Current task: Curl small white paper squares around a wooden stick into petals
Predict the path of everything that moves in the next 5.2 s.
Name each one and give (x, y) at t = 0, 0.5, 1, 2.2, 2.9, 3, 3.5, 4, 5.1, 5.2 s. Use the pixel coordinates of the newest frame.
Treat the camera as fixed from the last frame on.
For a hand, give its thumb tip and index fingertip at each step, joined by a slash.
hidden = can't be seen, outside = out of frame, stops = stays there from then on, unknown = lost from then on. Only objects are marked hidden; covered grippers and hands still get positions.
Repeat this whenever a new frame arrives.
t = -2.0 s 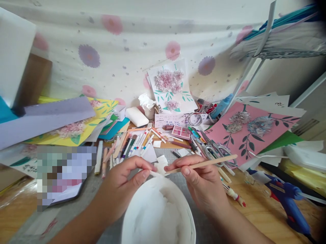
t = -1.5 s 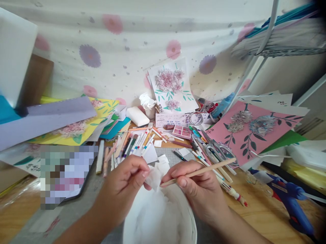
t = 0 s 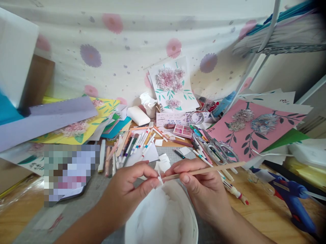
wooden stick: (204, 171) (206, 177) (207, 183) (207, 162) (207, 165) (208, 169) (206, 174) (205, 176) stops
small stack of white paper squares: (160, 178) (159, 183) (156, 185) (154, 172) (147, 162) (150, 164) (159, 179) (156, 181) (158, 184) (158, 184)
thin white tissue square: hidden hidden hidden (164, 172) (164, 190) (160, 209) hidden hidden hidden hidden
left hand: (158, 177)/(158, 186) (157, 180)/(158, 187) (155, 176)/(154, 188) (152, 168)/(153, 176) (139, 159)/(138, 168) (142, 162)/(142, 171) (157, 176)/(160, 184) (158, 180)/(160, 188) (155, 180)/(155, 193) (154, 181)/(155, 194)
right hand: (181, 178)/(181, 172) (179, 183)/(176, 177) (175, 188)/(172, 183) (184, 163)/(182, 162) (187, 175)/(183, 175) (185, 183)/(180, 183) (182, 182)/(176, 177) (180, 183)/(175, 177) stops

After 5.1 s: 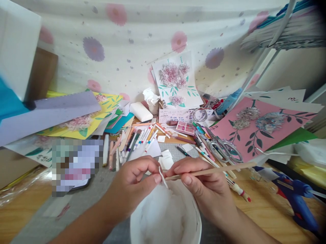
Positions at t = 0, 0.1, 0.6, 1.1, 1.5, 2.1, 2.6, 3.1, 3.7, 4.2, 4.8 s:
wooden stick: (209, 171) (209, 170) (212, 167) (211, 166) (211, 167) (212, 167) (216, 175) (212, 160) (209, 164) (210, 174) (210, 167)
small stack of white paper squares: (163, 178) (163, 177) (164, 176) (164, 177) (164, 178) (165, 177) (163, 177) (159, 177) (148, 168) (160, 177) (165, 178)
thin white tissue square: hidden hidden hidden hidden hidden hidden hidden (168, 171) (174, 188) hidden hidden
left hand: (160, 174)/(159, 186) (159, 175)/(159, 187) (158, 177)/(161, 186) (159, 177)/(161, 189) (158, 178)/(160, 189) (159, 177)/(160, 188) (163, 180)/(164, 184) (158, 175)/(160, 182) (149, 167)/(145, 177) (161, 176)/(155, 188) (164, 178)/(164, 187)
right hand: (183, 177)/(177, 172) (185, 176)/(179, 171) (190, 174)/(187, 169) (189, 173)/(187, 170) (190, 175)/(187, 172) (188, 175)/(185, 172) (182, 179)/(179, 176) (187, 164)/(184, 162) (189, 174)/(183, 177) (187, 186)/(178, 182) (191, 174)/(184, 171)

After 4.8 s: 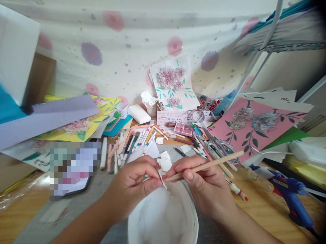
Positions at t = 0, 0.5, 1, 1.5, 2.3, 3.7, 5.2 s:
wooden stick: (204, 167) (205, 167) (205, 167) (205, 169) (205, 165) (206, 168) (211, 172)
small stack of white paper squares: (162, 180) (162, 180) (163, 181) (157, 178) (155, 172) (158, 178) (159, 180)
thin white tissue square: hidden hidden hidden (163, 175) (169, 187) hidden hidden
left hand: (161, 179)/(161, 188) (160, 181)/(160, 190) (160, 182)/(161, 190) (155, 175)/(155, 185) (149, 173)/(144, 185) (161, 180)/(153, 176) (161, 180)/(162, 184)

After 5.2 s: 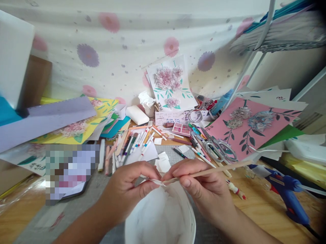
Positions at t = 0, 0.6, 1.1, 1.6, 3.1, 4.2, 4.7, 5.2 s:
wooden stick: (206, 172) (201, 169) (206, 160) (199, 173) (203, 173) (200, 171) (201, 166) (210, 154)
left hand: (158, 181)/(159, 186) (148, 176)/(159, 181) (147, 180)/(157, 193) (145, 175)/(152, 177) (157, 181)/(157, 184) (153, 179)/(159, 180) (147, 181)/(157, 194) (150, 184)/(159, 196)
right hand: (181, 180)/(175, 176) (177, 176)/(171, 173) (182, 163)/(178, 165) (181, 185)/(172, 187) (176, 182)/(170, 178) (174, 178)/(166, 179) (177, 171)/(171, 171) (185, 154)/(182, 156)

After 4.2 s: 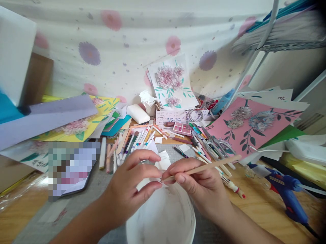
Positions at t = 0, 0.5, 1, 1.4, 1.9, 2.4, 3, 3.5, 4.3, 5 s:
wooden stick: (202, 169) (203, 164) (212, 153) (202, 161) (208, 165) (213, 172) (211, 174) (210, 175) stops
small stack of white paper squares: (161, 181) (160, 178) (161, 179) (157, 175) (160, 176) (158, 178) (159, 181) (158, 181) (159, 183) (158, 184)
left hand: (154, 176)/(161, 178) (148, 179)/(159, 191) (151, 182)/(160, 194) (150, 174)/(153, 174) (157, 179)/(158, 183) (156, 178)/(157, 181) (157, 180)/(159, 187) (155, 180)/(157, 188) stops
right hand: (176, 176)/(168, 176) (179, 169)/(172, 169) (186, 153)/(183, 155) (183, 168)/(177, 171) (185, 173)/(181, 168) (179, 180)/(175, 175) (182, 183)/(177, 177) (182, 185)/(177, 179) (181, 184)/(176, 179) (179, 185)/(174, 179)

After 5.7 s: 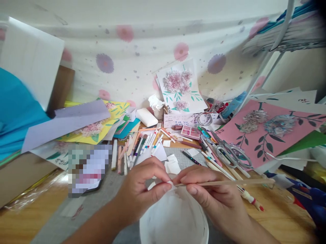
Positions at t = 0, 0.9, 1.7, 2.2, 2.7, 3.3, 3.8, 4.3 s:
wooden stick: (224, 183) (228, 192) (229, 202) (225, 191) (226, 202) (221, 192) (226, 168) (222, 184)
small stack of white paper squares: (172, 186) (171, 181) (169, 182) (171, 181) (170, 177) (168, 177) (174, 171) (169, 172)
left hand: (170, 182)/(172, 188) (169, 186)/(165, 191) (162, 180)/(164, 187) (163, 182)/(166, 185) (162, 176)/(166, 186) (162, 175)/(163, 183) (162, 176)/(164, 184) (164, 173)/(163, 182)
right hand: (186, 188)/(182, 185) (188, 191)/(182, 184) (182, 192)/(174, 188) (186, 186)/(182, 181) (182, 189)/(173, 186) (184, 185)/(177, 182) (194, 167)/(188, 166) (185, 180)/(180, 176)

